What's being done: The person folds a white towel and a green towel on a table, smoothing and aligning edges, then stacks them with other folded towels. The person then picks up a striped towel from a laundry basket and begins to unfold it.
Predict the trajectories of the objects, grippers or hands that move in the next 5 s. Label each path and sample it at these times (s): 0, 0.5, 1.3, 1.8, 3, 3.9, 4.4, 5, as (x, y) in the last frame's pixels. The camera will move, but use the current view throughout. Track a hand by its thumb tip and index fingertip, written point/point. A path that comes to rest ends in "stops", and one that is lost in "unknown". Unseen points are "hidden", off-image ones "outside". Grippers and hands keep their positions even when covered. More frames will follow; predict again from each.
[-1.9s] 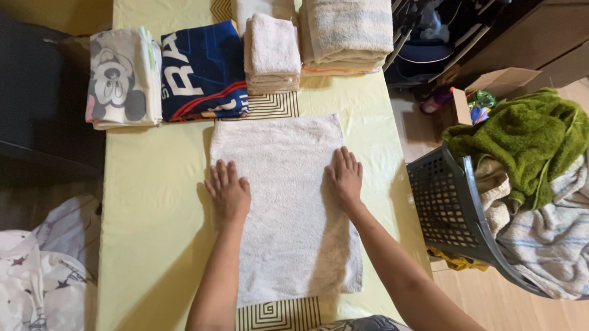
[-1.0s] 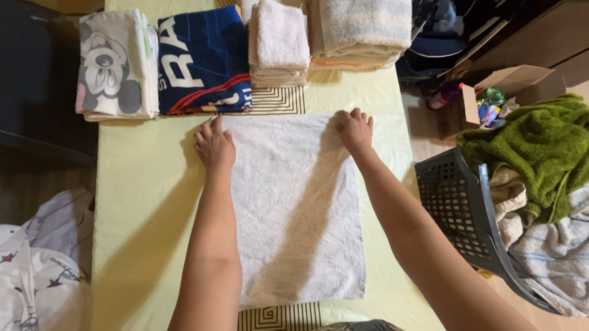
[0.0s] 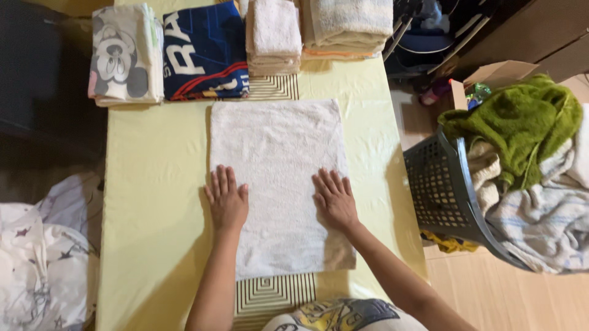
left hand: (245, 184)/(227, 167) (247, 225)/(230, 207) (221, 260)/(212, 252) (225, 283)/(222, 265) (223, 200)/(217, 206) (222, 212)/(216, 206) (225, 211)/(216, 206) (269, 220)/(261, 199)
right hand: (317, 194)/(316, 174) (311, 261)/(307, 234) (334, 252)/(333, 235) (345, 251)/(342, 240) (346, 191)/(349, 198) (346, 213)/(357, 199) (309, 231)/(303, 213) (321, 222)/(322, 199)

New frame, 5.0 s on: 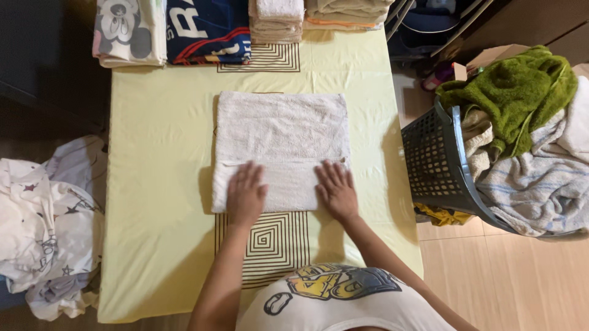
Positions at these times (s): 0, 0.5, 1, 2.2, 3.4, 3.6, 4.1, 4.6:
white towel: (282, 153) (282, 153) (286, 156) (284, 180) (284, 177) (282, 178) (282, 182) (294, 179)
left hand: (266, 182)/(259, 164) (238, 168)/(230, 157) (228, 110)/(214, 100) (211, 195)/(223, 187) (246, 169)/(231, 152) (224, 175)/(198, 171) (233, 184)/(216, 177) (270, 179)/(249, 165)
right hand: (316, 186)/(318, 165) (332, 168)/(333, 153) (331, 119)/(338, 90) (345, 202)/(343, 191) (321, 176)/(326, 148) (297, 188)/(290, 164) (279, 194)/(276, 174) (279, 186)/(276, 170)

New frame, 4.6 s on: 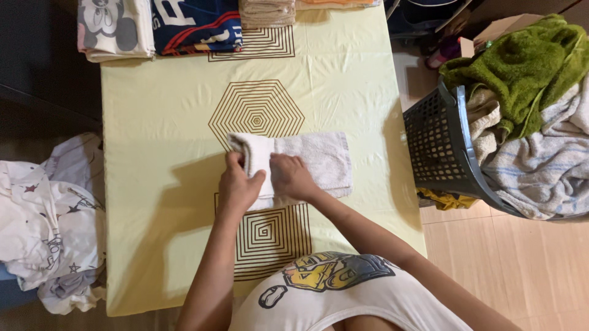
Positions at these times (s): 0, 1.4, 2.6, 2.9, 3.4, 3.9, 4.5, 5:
white towel: (290, 169) (323, 163) (320, 163) (320, 163) (324, 159) (315, 136) outside outside
left hand: (263, 171)/(242, 157) (321, 162)/(316, 138) (320, 161)/(301, 134) (318, 163)/(300, 137) (290, 157)/(273, 148) (304, 151)/(288, 130) outside outside
right hand: (275, 177)/(272, 160) (350, 154)/(354, 159) (327, 155)/(339, 132) (324, 160)/(339, 133) (355, 168)/(361, 160) (340, 146)/(343, 148) outside outside

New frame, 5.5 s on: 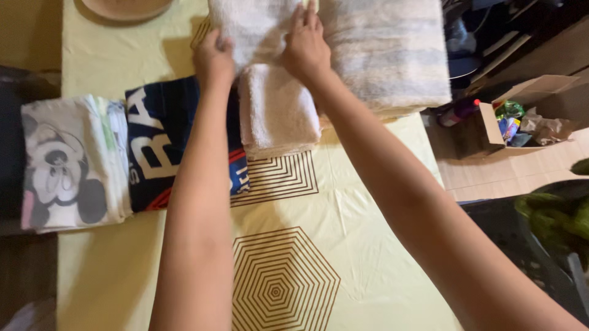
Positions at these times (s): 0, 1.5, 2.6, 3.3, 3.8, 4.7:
white towel: (258, 30) (261, 58) stops
green towel: (557, 221) (557, 221) outside (546, 269) (450, 264) (320, 330)
left hand: (231, 34)/(214, 21) outside outside outside outside outside
right hand: (286, 33)/outside outside outside outside (546, 283)/(579, 262) (581, 273)/outside

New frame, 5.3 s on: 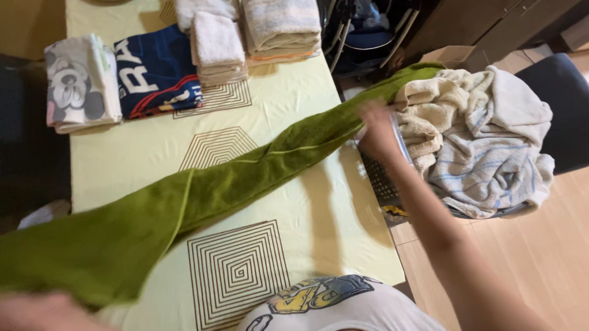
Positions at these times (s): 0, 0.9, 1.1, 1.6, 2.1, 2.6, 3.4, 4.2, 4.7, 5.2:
green towel: (207, 193) (220, 193) (205, 199) (202, 209) (200, 199) (201, 209) (204, 184) (208, 181) (211, 199) (208, 198)
left hand: outside (176, 219)/(169, 207) (170, 229)/(159, 212) (212, 217)/(220, 204) (110, 219)/(99, 210) (196, 237)/(183, 213) (175, 164)/(160, 150) (138, 207)/(130, 202) (172, 221)/(175, 213) (294, 269)/(293, 238)
right hand: (367, 132)/(362, 111) (272, 232)/(265, 221) (306, 211)/(303, 196) (265, 246)/(271, 234) (310, 184)/(313, 155) (311, 219)/(319, 216) (303, 115)/(310, 95) (315, 217)/(315, 218) (319, 159)/(333, 150) (321, 97)/(324, 95)

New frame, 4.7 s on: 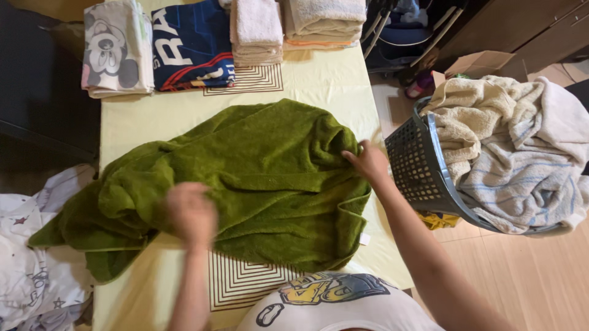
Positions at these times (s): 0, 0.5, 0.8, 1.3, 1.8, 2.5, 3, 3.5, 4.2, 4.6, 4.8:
left hand: (199, 199)/(203, 191) (312, 262)/(313, 230) (326, 242)/(321, 223) (320, 256)/(321, 245) (235, 231)/(228, 242) (193, 220)/(205, 204) (165, 238)/(175, 225) (198, 222)/(209, 215) (161, 227)/(137, 227) (148, 255)/(127, 244) (144, 252)/(128, 247)
right hand: (346, 154)/(362, 146) (356, 90)/(358, 89) (347, 107)/(360, 89) (369, 218)/(360, 204) (371, 231)/(376, 212) (372, 219)/(373, 213) (379, 213)/(391, 206) (362, 219)/(374, 213) (379, 190)/(372, 187) (393, 235)/(393, 239) (391, 240)/(397, 247)

